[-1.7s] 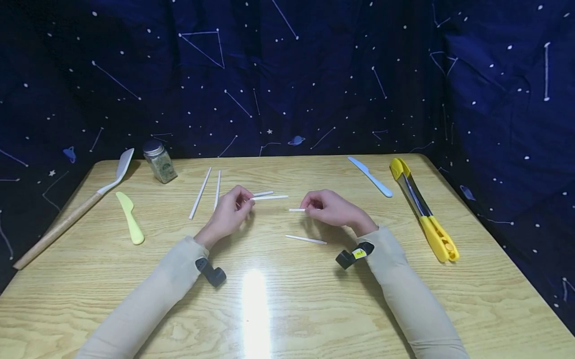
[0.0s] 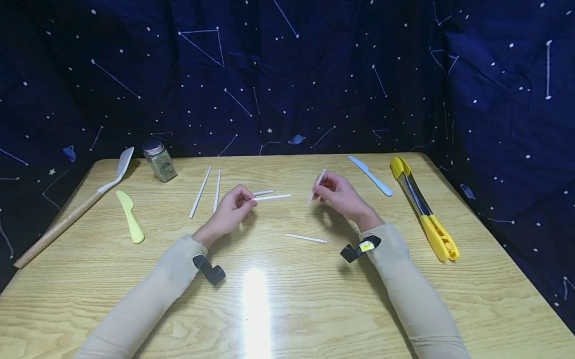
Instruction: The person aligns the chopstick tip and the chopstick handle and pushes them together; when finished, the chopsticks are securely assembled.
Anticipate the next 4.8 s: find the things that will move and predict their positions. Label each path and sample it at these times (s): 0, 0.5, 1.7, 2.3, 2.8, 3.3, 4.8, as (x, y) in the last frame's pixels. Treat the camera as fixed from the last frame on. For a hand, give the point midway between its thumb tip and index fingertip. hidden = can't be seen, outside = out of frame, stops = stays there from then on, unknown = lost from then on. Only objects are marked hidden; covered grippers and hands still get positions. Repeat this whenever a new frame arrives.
white chopstick handle: (272, 197) (268, 192) (273, 198) (274, 199) (277, 200) (278, 204) (266, 238)
white chopstick tip: (316, 186) (316, 185) (313, 190) (313, 190) (316, 189) (318, 191) (299, 208)
left hand: (261, 201) (258, 197) (261, 203) (262, 204) (264, 207) (266, 214) (282, 228)
right hand: (321, 188) (322, 185) (318, 191) (318, 190) (319, 190) (321, 194) (303, 209)

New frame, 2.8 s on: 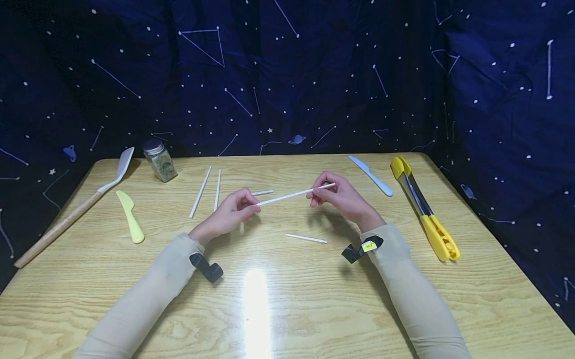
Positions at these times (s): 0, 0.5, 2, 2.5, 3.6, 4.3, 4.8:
white chopstick handle: (277, 200) (278, 204) (266, 238) (261, 234) (233, 205) (234, 205) (243, 211)
white chopstick tip: (316, 189) (318, 191) (299, 208) (286, 198) (230, 172) (226, 173) (237, 180)
left hand: (264, 207) (266, 214) (282, 228) (276, 222) (241, 191) (241, 194) (243, 196)
right hand: (319, 190) (321, 194) (304, 210) (303, 205) (303, 215) (302, 217) (302, 220)

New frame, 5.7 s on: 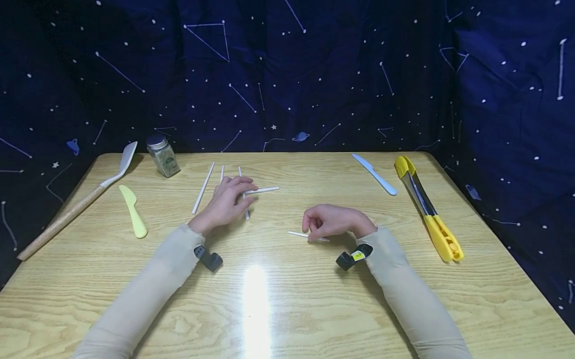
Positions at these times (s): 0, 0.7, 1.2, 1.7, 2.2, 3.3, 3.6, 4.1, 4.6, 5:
white chopstick handle: (261, 190) (264, 200) (272, 213) (268, 198) (274, 198) (287, 219) stops
white chopstick tip: (308, 236) (307, 236) (308, 236) (307, 237) (308, 205) (317, 184) (316, 185) stops
left hand: (261, 194) (265, 206) (269, 209) (266, 204) (274, 211) (290, 226) stops
right hand: (314, 235) (312, 233) (315, 238) (317, 237) (314, 207) (321, 184) (320, 185) (318, 188) (319, 191) (321, 193)

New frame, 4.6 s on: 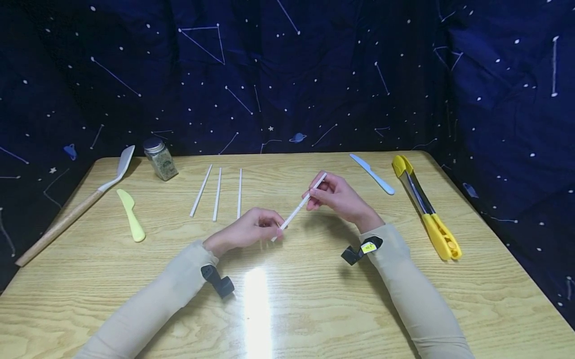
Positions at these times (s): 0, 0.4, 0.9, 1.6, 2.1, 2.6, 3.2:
white chopstick handle: (286, 223) (286, 224) (285, 223) (279, 245) (268, 230) (251, 213) (250, 210)
white chopstick tip: (313, 189) (313, 190) (313, 190) (299, 204) (282, 191) (251, 175) (249, 174)
left hand: (289, 231) (288, 231) (288, 230) (293, 229) (280, 216) (259, 198) (257, 195)
right hand: (316, 191) (317, 193) (315, 194) (303, 206) (304, 198) (304, 201) (302, 204)

